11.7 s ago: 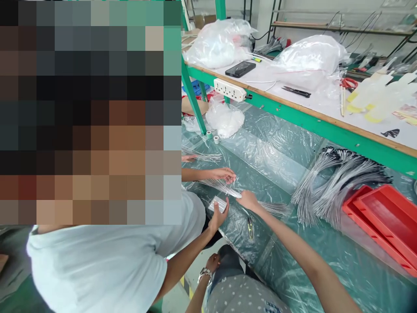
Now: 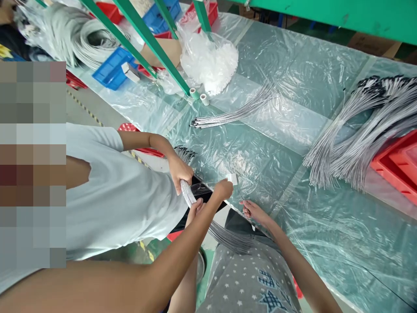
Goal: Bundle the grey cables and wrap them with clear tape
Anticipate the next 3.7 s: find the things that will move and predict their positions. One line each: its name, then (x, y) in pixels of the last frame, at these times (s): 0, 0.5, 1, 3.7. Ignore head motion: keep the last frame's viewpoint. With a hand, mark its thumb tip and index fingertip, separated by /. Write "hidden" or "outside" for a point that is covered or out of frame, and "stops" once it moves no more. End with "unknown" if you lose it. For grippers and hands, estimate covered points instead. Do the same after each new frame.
bundle of grey cables: hidden hidden (190, 201) (199, 201)
small thread snips: (246, 211) (253, 207) (261, 209) (217, 193)
right hand: (242, 202)/(241, 205) (254, 200)/(250, 210) (262, 203)/(257, 207) (219, 186)/(214, 201)

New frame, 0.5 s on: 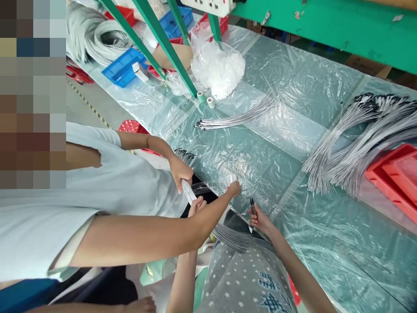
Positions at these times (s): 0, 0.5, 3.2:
small thread snips: (253, 209) (261, 211) (220, 191)
right hand: (254, 202)/(249, 212) (262, 205)/(257, 209) (223, 185)/(217, 199)

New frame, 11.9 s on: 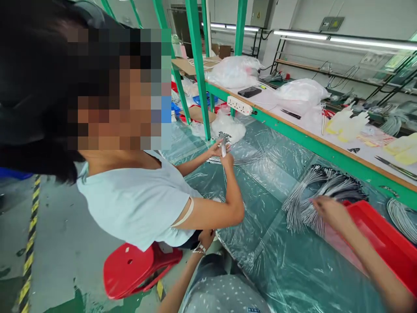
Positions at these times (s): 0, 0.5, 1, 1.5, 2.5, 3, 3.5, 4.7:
roll of clear tape: hidden hidden (253, 270) (263, 296) (295, 311) (291, 302) (284, 300) (262, 256)
right hand: (310, 202)/(317, 210) (274, 301)/(276, 309) (264, 287)/(262, 279) (271, 312)/(265, 305) outside/(286, 303) (303, 303)/(288, 303) (289, 310)/(285, 307) (263, 266)/(264, 264)

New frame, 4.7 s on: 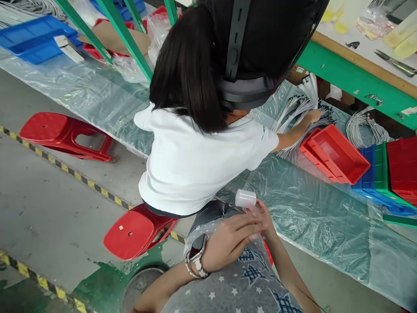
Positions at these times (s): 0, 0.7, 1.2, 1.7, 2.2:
roll of clear tape: (246, 199) (251, 195) (249, 195) (248, 201) (242, 210)
left hand: (255, 238)/(270, 226) (249, 238)/(263, 226) (242, 198)/(239, 205) (244, 205)/(236, 204) (238, 217)/(231, 211)
right hand: (248, 205)/(249, 202) (257, 199)/(253, 197) (253, 201)/(251, 198) (252, 208)/(251, 205) (255, 223)/(254, 222)

